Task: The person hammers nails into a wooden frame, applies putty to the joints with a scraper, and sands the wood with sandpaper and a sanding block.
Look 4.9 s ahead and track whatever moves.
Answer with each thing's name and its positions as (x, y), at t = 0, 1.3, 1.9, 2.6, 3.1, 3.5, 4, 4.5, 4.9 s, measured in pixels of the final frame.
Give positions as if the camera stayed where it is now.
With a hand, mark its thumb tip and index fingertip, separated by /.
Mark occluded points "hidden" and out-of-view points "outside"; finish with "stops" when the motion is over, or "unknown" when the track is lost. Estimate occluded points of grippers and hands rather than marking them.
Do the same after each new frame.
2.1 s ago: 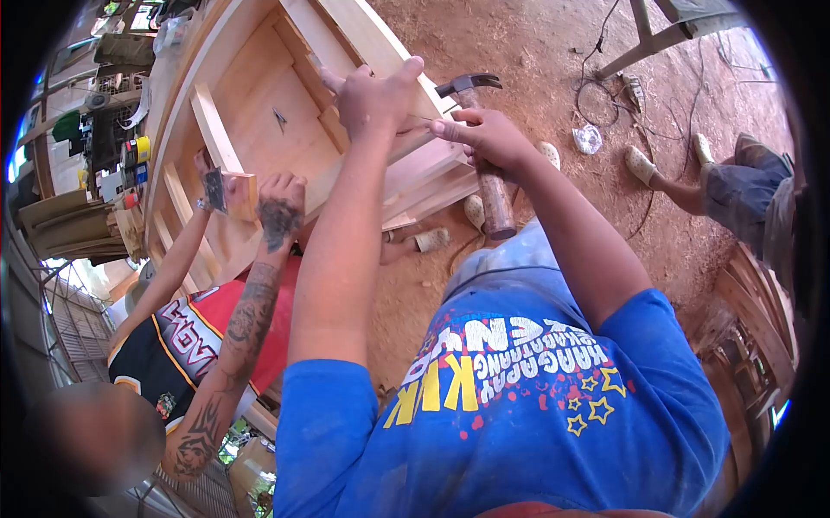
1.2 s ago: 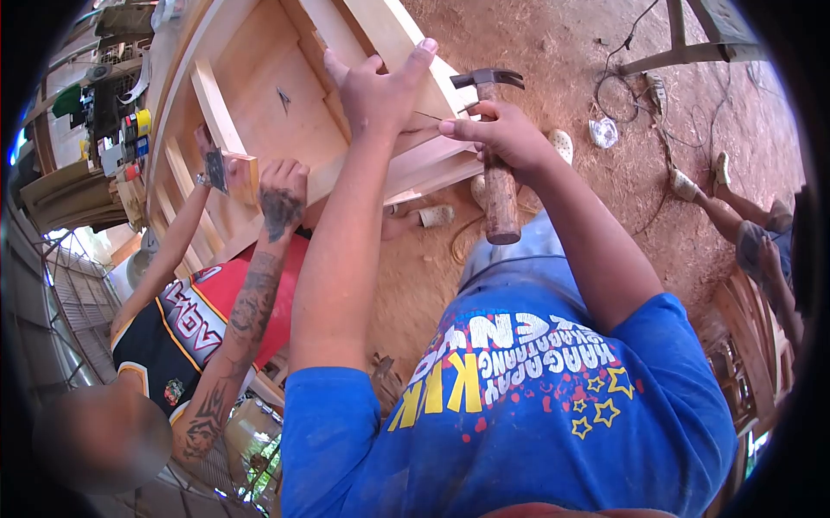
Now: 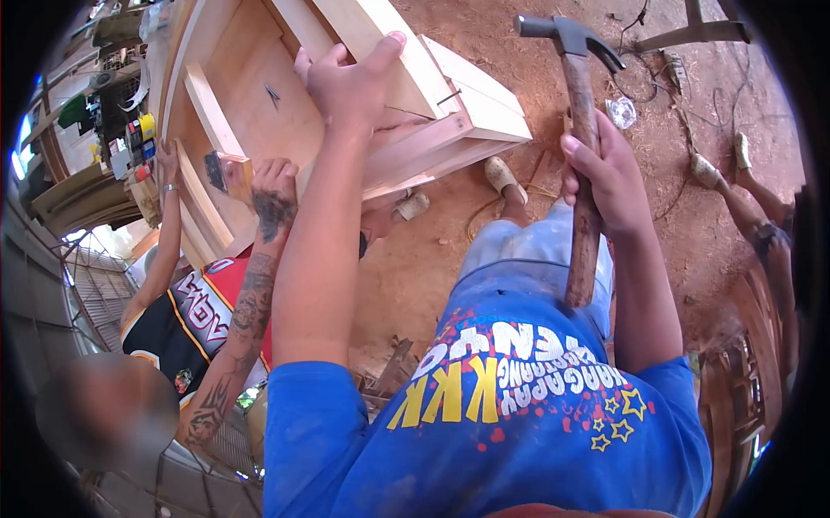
claw hammer with wooden handle: (585, 142) (623, 145) (672, 188) (621, 172) (664, 219) (628, 192) (659, 197) (654, 187) (653, 190)
left hand: (395, 39)/(372, 51) (399, 39)/(387, 54) (396, 40)/(387, 53) (397, 43)/(385, 52) (399, 42)/(380, 48) (396, 46)/(382, 53) (394, 42)/(383, 49) (392, 42)/(382, 56) (389, 43)/(355, 52)
right hand: (564, 140)/(565, 120) (608, 155)/(614, 151) (687, 144)/(680, 141) (600, 173)/(606, 169) (671, 181)/(666, 178) (618, 178)/(614, 184) (661, 168)/(656, 170) (669, 157)/(661, 168) (656, 157)/(652, 166)

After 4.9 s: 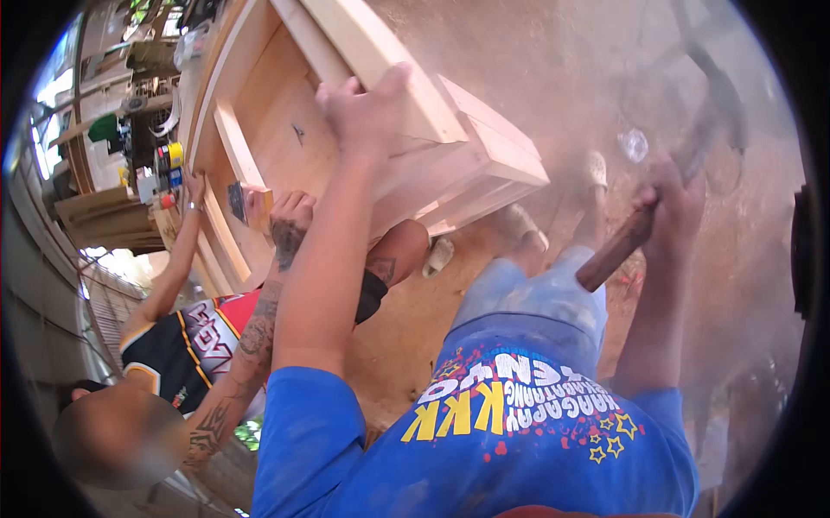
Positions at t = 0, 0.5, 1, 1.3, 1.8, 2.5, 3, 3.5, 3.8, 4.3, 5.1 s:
claw hammer with wooden handle: (664, 188) (567, 334) (555, 352) (550, 356) (620, 295) (699, 136) (659, 153) (558, 188) (531, 199) (678, 243) (704, 276)
left hand: (401, 71)/(372, 84) (400, 90)/(336, 74) (392, 97)/(329, 80) (392, 99)/(330, 81) (405, 85)/(335, 73) (405, 74)/(346, 67) (399, 77)/(340, 68) (401, 76)/(336, 64) (401, 74)/(337, 61) (392, 136)/(324, 108) (480, 185)/(404, 142)
right hand: (661, 153)/(659, 164) (558, 292)/(556, 300) (543, 315)/(542, 320) (541, 321)/(541, 327) (588, 302)/(606, 283) (681, 102)/(674, 121) (631, 122)/(629, 134) (537, 187)/(550, 180) (514, 217)/(528, 201) (667, 246)/(676, 239) (694, 285)/(697, 291)

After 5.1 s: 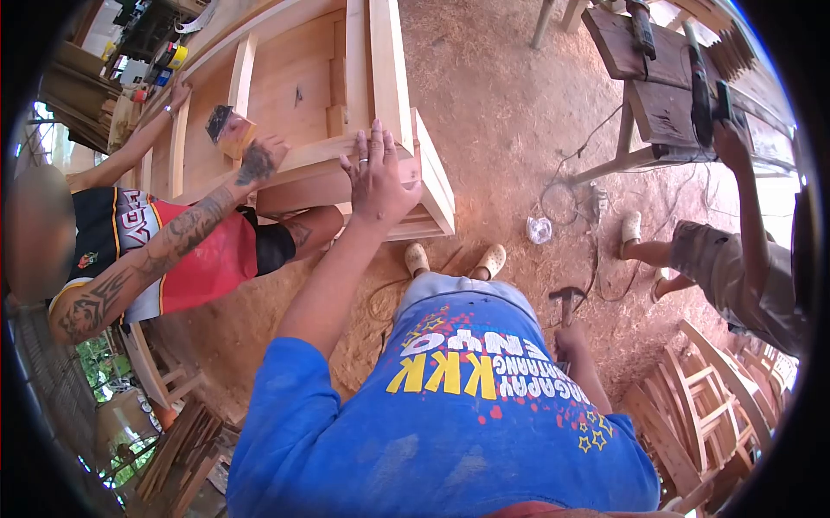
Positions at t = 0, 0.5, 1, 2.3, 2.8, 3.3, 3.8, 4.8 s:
claw hammer with wooden handle: (567, 326) (567, 310) (506, 375) (482, 207) (511, 193) (442, 207) (517, 269) (498, 233)
metal nail: hidden hidden hidden hidden hidden hidden (327, 92) (425, 138)
left hand: (416, 179)/(385, 133) (403, 185)/(391, 146) (299, 96)/(294, 96) (360, 167)/(342, 137) (362, 162)/(346, 133) (362, 162)/(347, 132) (329, 119)/(340, 108) (430, 140)/(423, 138)
right hand: (556, 331)/(557, 337) (561, 313)/(561, 319) (492, 377)/(497, 382) (463, 203)/(473, 209) (502, 175)/(503, 184) (425, 204)/(437, 206) (508, 259)/(514, 264) (492, 232)/(495, 230)

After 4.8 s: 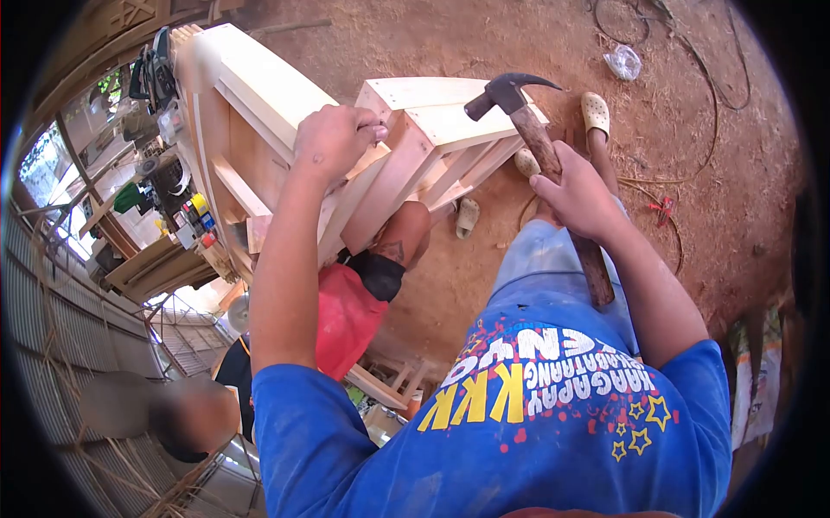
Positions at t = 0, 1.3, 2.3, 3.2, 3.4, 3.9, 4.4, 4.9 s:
claw hammer with wooden handle: (550, 171) (516, 145) (483, 161) (477, 170) (565, 119) (569, 124) (490, 175) (464, 197)
metal nail: (383, 124) (394, 120) (388, 126) (390, 142) stops
left hand: (381, 132)/(376, 132) (375, 133)/(374, 130) (381, 138)/(374, 134) (363, 192)/(310, 157) (362, 188)/(309, 155) (362, 191)/(311, 160) (362, 191)/(309, 157) (364, 201)/(315, 167)
right hand: (537, 180)/(546, 164) (488, 148)/(495, 133) (463, 155)/(477, 148) (460, 183)/(470, 178) (544, 68)/(550, 82) (556, 76)/(557, 93) (469, 169)/(487, 158) (444, 204)/(460, 190)

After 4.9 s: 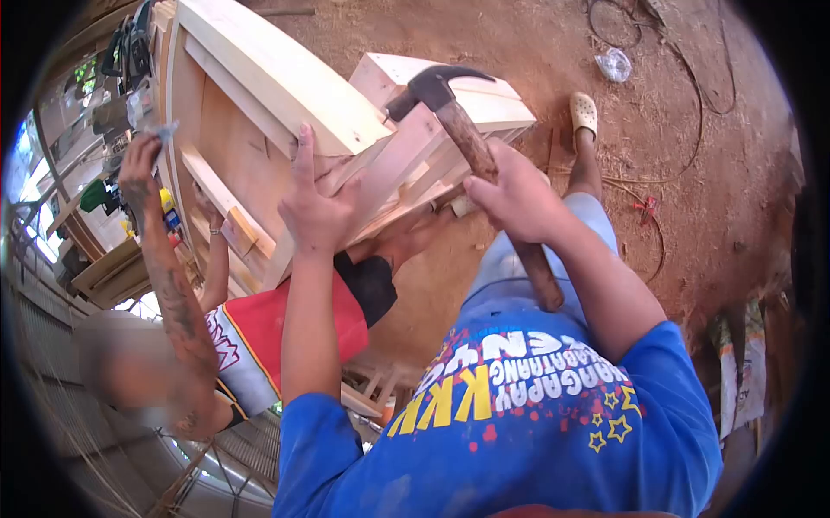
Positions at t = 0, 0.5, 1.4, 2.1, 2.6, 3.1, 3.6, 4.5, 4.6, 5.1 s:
claw hammer with wooden handle: (490, 175) (509, 146) (512, 140) (470, 171) (468, 170) (457, 196) (540, 148) outside outside outside
left hand: (362, 180)/(308, 133) (359, 171)/(304, 124) (361, 177)/(305, 133) (360, 179)/(302, 136) (359, 178)/(302, 136) (347, 183)/(271, 141) (276, 187)/(245, 174) (266, 194)/(260, 188) (266, 196)/(259, 189) (257, 202)/(255, 195)
right hand: (468, 182)/(483, 168) (490, 153)/(499, 137) (491, 150)/(505, 143) (464, 188)/(472, 167) (461, 189)/(471, 170) (447, 202)/(467, 180) (518, 162)/(539, 148) outside outside outside

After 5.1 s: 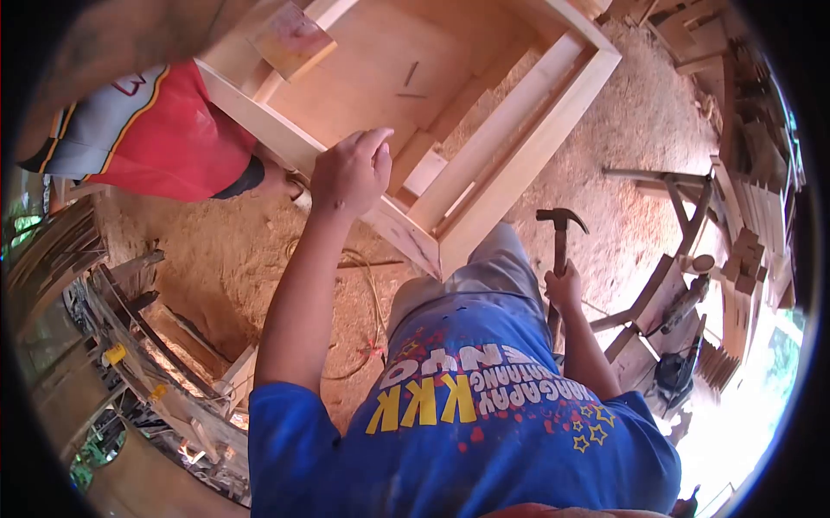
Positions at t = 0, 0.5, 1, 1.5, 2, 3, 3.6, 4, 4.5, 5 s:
claw hammer with wooden handle: (559, 269) (607, 195) (681, 57) (410, 208) (355, 305) (327, 332) (346, 318) (333, 323) (360, 306) (353, 299)
metal nail: (411, 95) (412, 72) (411, 133) (411, 198) (411, 259) (409, 253) (410, 255) (408, 255) (412, 255) (417, 251)
left hand: (383, 146)/(386, 131) (417, 96)/(412, 91) (313, 250)/(307, 236) (404, 301)/(402, 288) (415, 267)/(418, 254) (418, 263)/(419, 250) (417, 263)/(419, 252) (416, 264)/(418, 254) (418, 265)/(419, 255) (471, 264)/(437, 219)
right hand: (550, 273)/(556, 274) (600, 194)/(603, 194) (661, 38)/(668, 47) (453, 223)/(449, 209) (372, 307)/(357, 295) (342, 326)/(320, 334) (350, 310)/(340, 327) (339, 315)/(328, 329) (346, 302)/(337, 322) (343, 300)/(331, 308)

